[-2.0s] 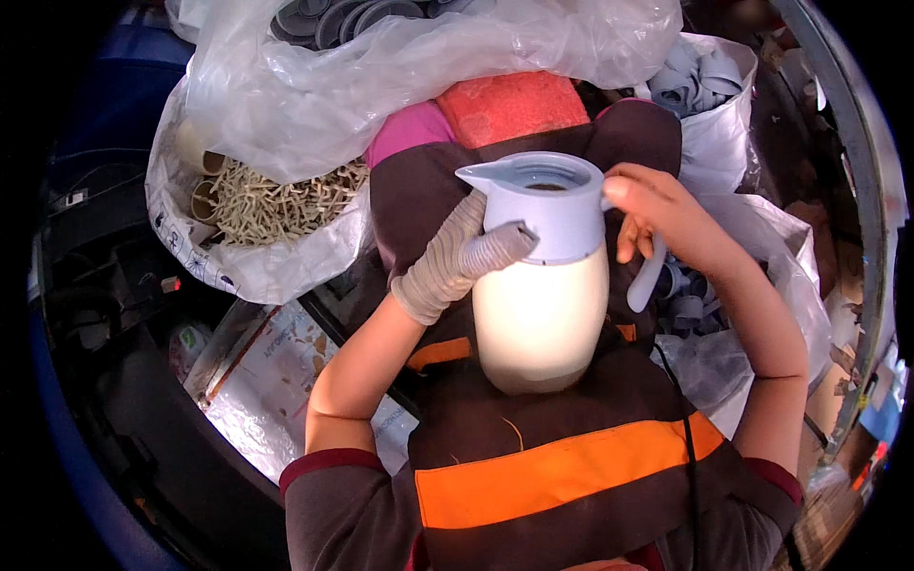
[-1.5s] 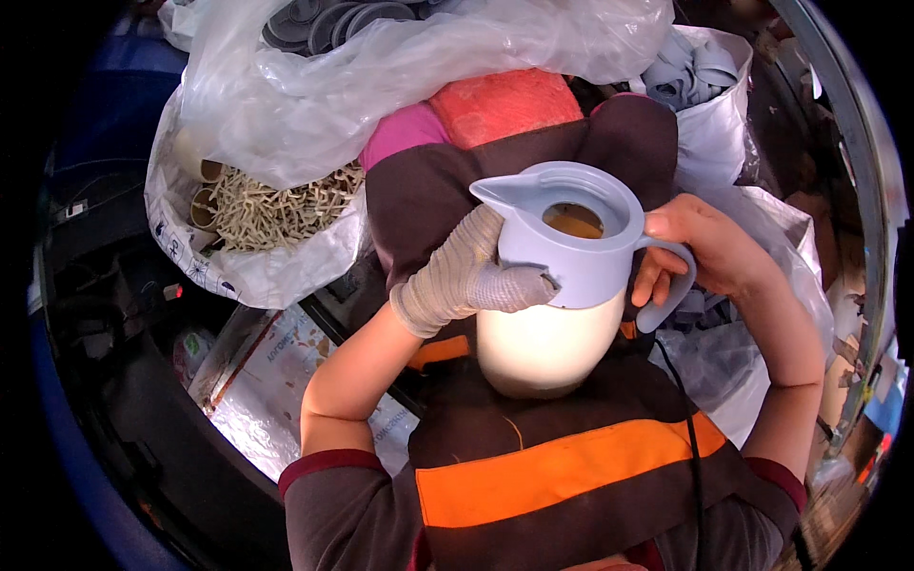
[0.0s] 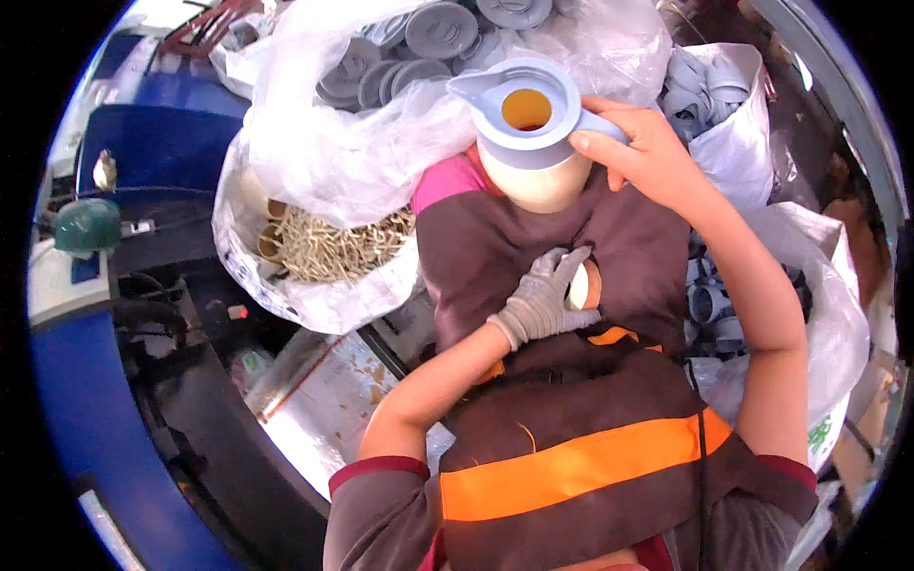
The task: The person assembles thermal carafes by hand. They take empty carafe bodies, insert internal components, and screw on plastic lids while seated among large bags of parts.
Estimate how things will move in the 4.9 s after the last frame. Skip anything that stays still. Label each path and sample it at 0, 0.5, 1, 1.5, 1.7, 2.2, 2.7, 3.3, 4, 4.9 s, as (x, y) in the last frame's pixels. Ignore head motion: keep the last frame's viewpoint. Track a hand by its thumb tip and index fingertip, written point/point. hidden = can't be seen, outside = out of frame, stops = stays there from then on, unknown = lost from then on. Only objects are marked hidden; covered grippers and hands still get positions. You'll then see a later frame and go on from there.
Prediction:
cream carafe with blue-grey handled top: (534, 143) (553, 157) (548, 142) (556, 157) (581, 142) (497, 235) (417, 228) (430, 218) (444, 222) (480, 266)
tan tape-like roll: (584, 284) (513, 85) outside (523, 88) (436, 112) (516, 199) (568, 267) stops
round grey screw-on base cap: hidden hidden hidden hidden hidden hidden (440, 100) (512, 101) (518, 179) hidden
left hand: (594, 317)/(579, 247) (561, 109)/(537, 23) outside (571, 118)/(551, 28) (528, 155)/(488, 64) (424, 213)/(435, 201) (321, 244)/(350, 229) (332, 244)/(362, 222) (347, 249)/(376, 228) (392, 276)/(402, 256)
right hand: (576, 138)/(568, 126) (576, 146)/(587, 128) (608, 159)/(615, 133) (602, 158)/(608, 130) (636, 117)/(640, 96) (467, 137)/(474, 142) (447, 91)/(454, 71) (538, 138)/(517, 97) (553, 221)/(522, 140) (581, 180)/(557, 202)

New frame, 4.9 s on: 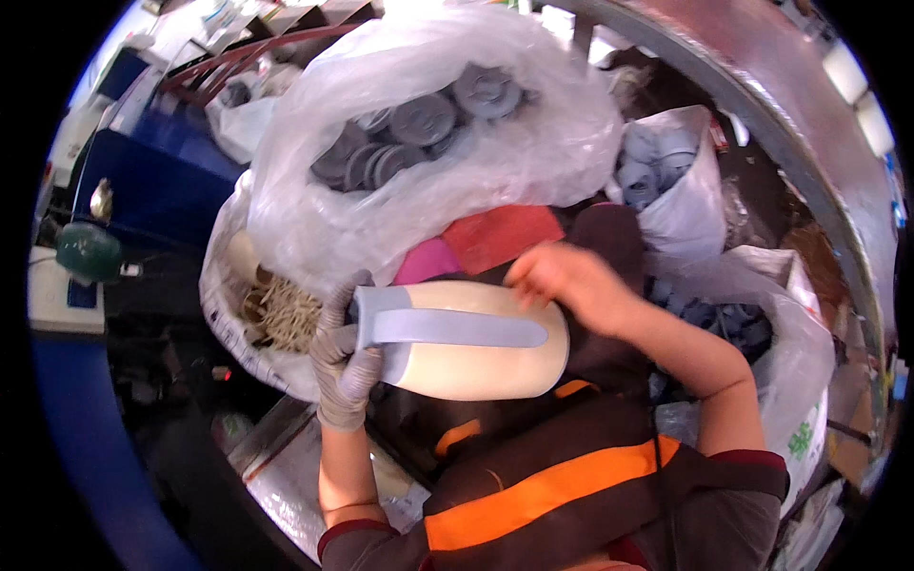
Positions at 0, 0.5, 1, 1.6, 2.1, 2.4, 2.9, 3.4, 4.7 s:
cream carafe body: (298, 433) (298, 433) (349, 466) (367, 355) (374, 406) (409, 416) (510, 359) (619, 326) (450, 379)
left hand: (385, 349)/(390, 333) (324, 360)/(320, 364) (344, 437)/(337, 441) (325, 387)/(326, 372) (406, 359)/(400, 350) (313, 347)/(338, 378) (394, 319)/(423, 333) (471, 313)/(487, 304) (435, 272)/(495, 270)
right hand: (536, 265)/(518, 283) (674, 152)/(669, 153) (593, 92)/(589, 80) (460, 298)/(448, 278) (513, 322)/(483, 289) (462, 412)/(463, 387) (514, 327)/(514, 301) (682, 351)/(685, 352) (571, 262)/(559, 242)

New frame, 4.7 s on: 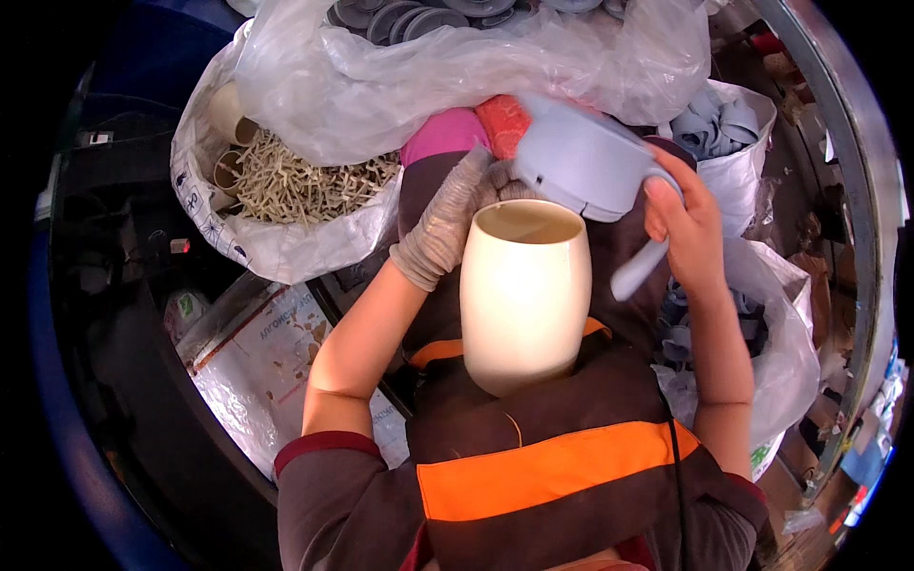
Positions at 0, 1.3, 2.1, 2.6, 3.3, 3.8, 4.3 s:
tan tape-like roll: hidden hidden hidden (568, 251) (666, 28) (654, 55) (647, 87)
cream carafe body: (524, 295) (533, 305) (545, 329) (574, 139) (592, 157) (581, 154) (578, 165)
blue-grey carafe top with spout and handle: (586, 160) (545, 203) (563, 245) (611, 82) (609, 120) (579, 111) (582, 121)
left hand: (484, 139)/(552, 161) (505, 198)/(548, 185) (562, 289)/(578, 215) (576, 279)/(556, 223) (664, 101)/outside (662, 97)/(662, 2) (642, 119)/(670, 44)
right hand: (649, 185)/(635, 157) (599, 197)/(589, 181) (628, 240)/(637, 265) (660, 129)/(653, 112) (636, 133)/(631, 108) (635, 151)/(651, 129) (625, 162)/(642, 135)

